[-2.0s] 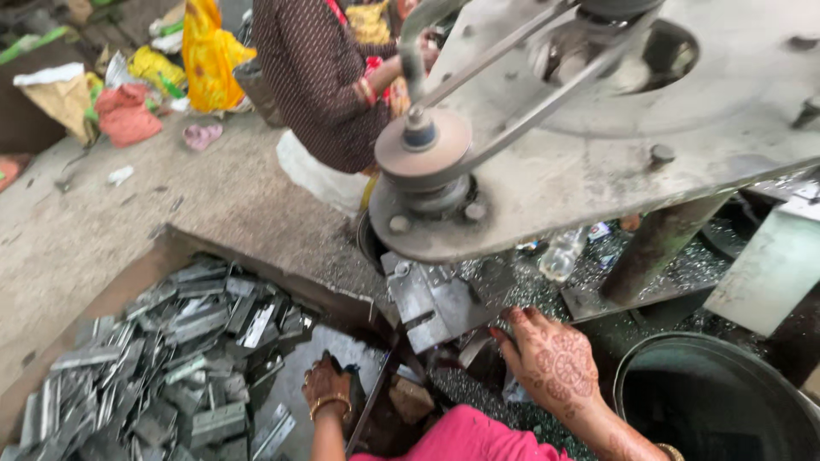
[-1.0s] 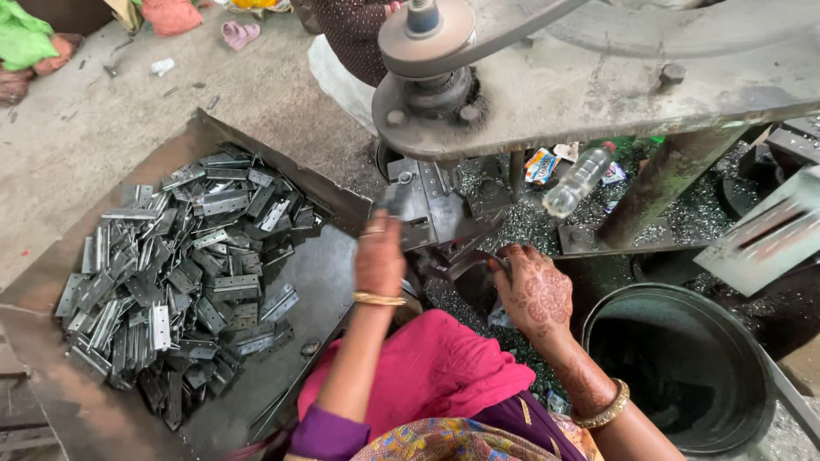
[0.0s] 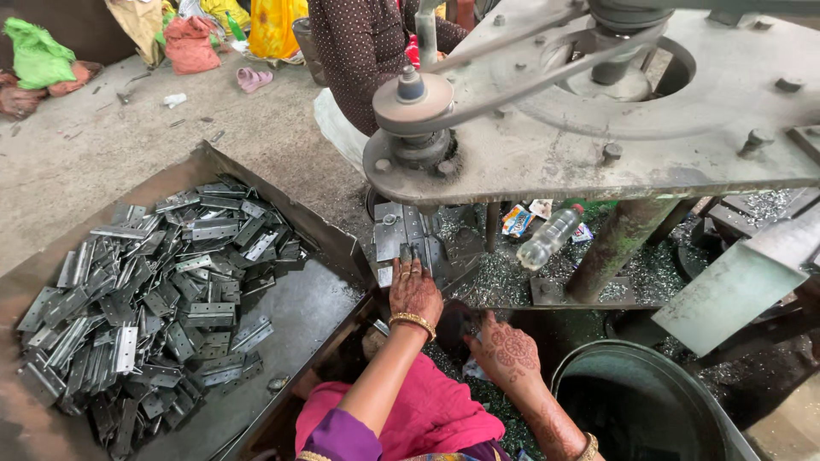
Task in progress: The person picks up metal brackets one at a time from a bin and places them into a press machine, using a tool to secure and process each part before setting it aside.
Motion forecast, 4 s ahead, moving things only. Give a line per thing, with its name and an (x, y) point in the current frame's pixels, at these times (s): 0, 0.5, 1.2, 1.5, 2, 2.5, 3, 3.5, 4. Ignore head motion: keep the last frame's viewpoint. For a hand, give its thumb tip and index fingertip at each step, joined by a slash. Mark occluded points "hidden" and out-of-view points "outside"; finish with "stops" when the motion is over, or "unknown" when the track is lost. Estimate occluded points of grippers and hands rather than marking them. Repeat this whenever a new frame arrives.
steel hinge bracket: (415, 230) (419, 228) (421, 220) (420, 220) (417, 219) (415, 212) (419, 208) (412, 218) (417, 220)
dark red lever handle: (468, 320) (471, 316) (463, 303) (462, 301) (463, 302) (476, 316) (490, 336) (482, 341) (489, 348)
left hand: (432, 281)/(422, 263) (432, 271)/(425, 258) (435, 265)/(430, 258) (435, 268)/(428, 259) (432, 266)/(425, 252) (435, 260)/(426, 253) (436, 248)/(429, 235) (427, 245)/(420, 235) (429, 240)/(425, 229)
right hand: (467, 336)/(491, 313) (475, 345)/(488, 326) (466, 328)/(483, 317) (463, 325)/(482, 311) (473, 329)/(479, 307) (487, 346)/(496, 321) (492, 359)/(508, 349) (487, 365)/(503, 353) (490, 370)/(507, 359)

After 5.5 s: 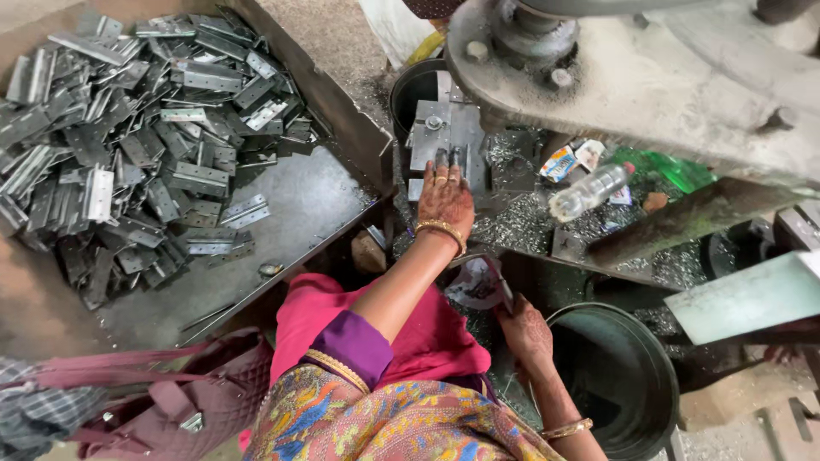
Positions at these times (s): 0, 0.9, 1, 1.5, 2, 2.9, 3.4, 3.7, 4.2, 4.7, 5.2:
steel hinge bracket: (457, 152) (469, 146) (470, 147) (469, 139) (469, 130) (470, 151) stops
dark red lever handle: (501, 284) (510, 282) (509, 272) (512, 263) (514, 256) (529, 287) (542, 275) stops
steel hinge bracket: (209, 245) (209, 245) (209, 245) (209, 245) (209, 245) (209, 245) (209, 245) (231, 230) (203, 271) (213, 278) (207, 281)
left hand: (469, 189)/(463, 175) (473, 176)/(464, 170) (478, 174)/(467, 169) (474, 173)/(470, 163) (483, 157)/(471, 144) (457, 192)/(459, 168) (260, 254)/(258, 242) (261, 254)/(262, 237) (247, 292)/(250, 274) (256, 290)/(255, 271) (251, 290)/(240, 277)
right hand: (498, 308)/(515, 301) (505, 302)/(525, 287) (510, 295)/(532, 287) (513, 285)/(532, 272) (510, 275)/(531, 263) (531, 306)/(550, 293) (532, 281)/(546, 270) unknown

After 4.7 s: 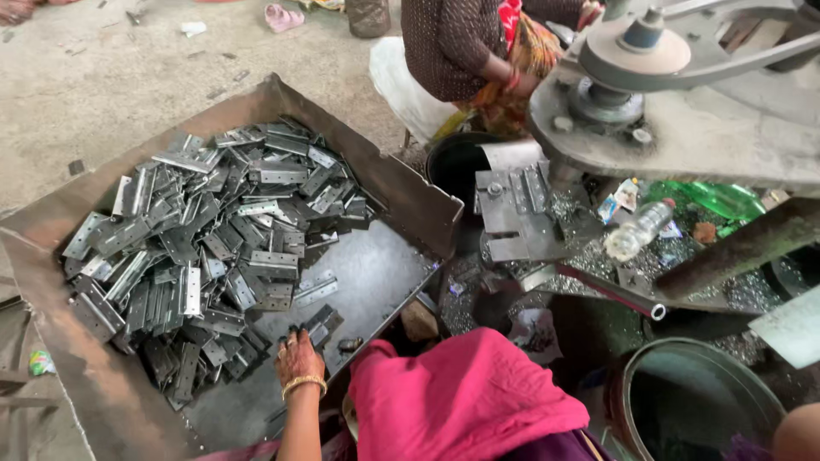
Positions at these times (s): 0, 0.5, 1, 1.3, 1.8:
dark red lever handle: (611, 291) (611, 291) (579, 271) (570, 273) (568, 280)
steel hinge bracket: (293, 337) (288, 340) (357, 280) (526, 240) (531, 217)
left hand: (307, 347)/(302, 328) (303, 348)/(290, 336) (342, 281)/(340, 269) (527, 248)/(523, 233) (536, 244)/(524, 232)
right hand: (623, 329)/(639, 310) (644, 315)/(665, 289) (591, 288)/(605, 269) (602, 299)/(605, 284) (585, 306)/(595, 291)

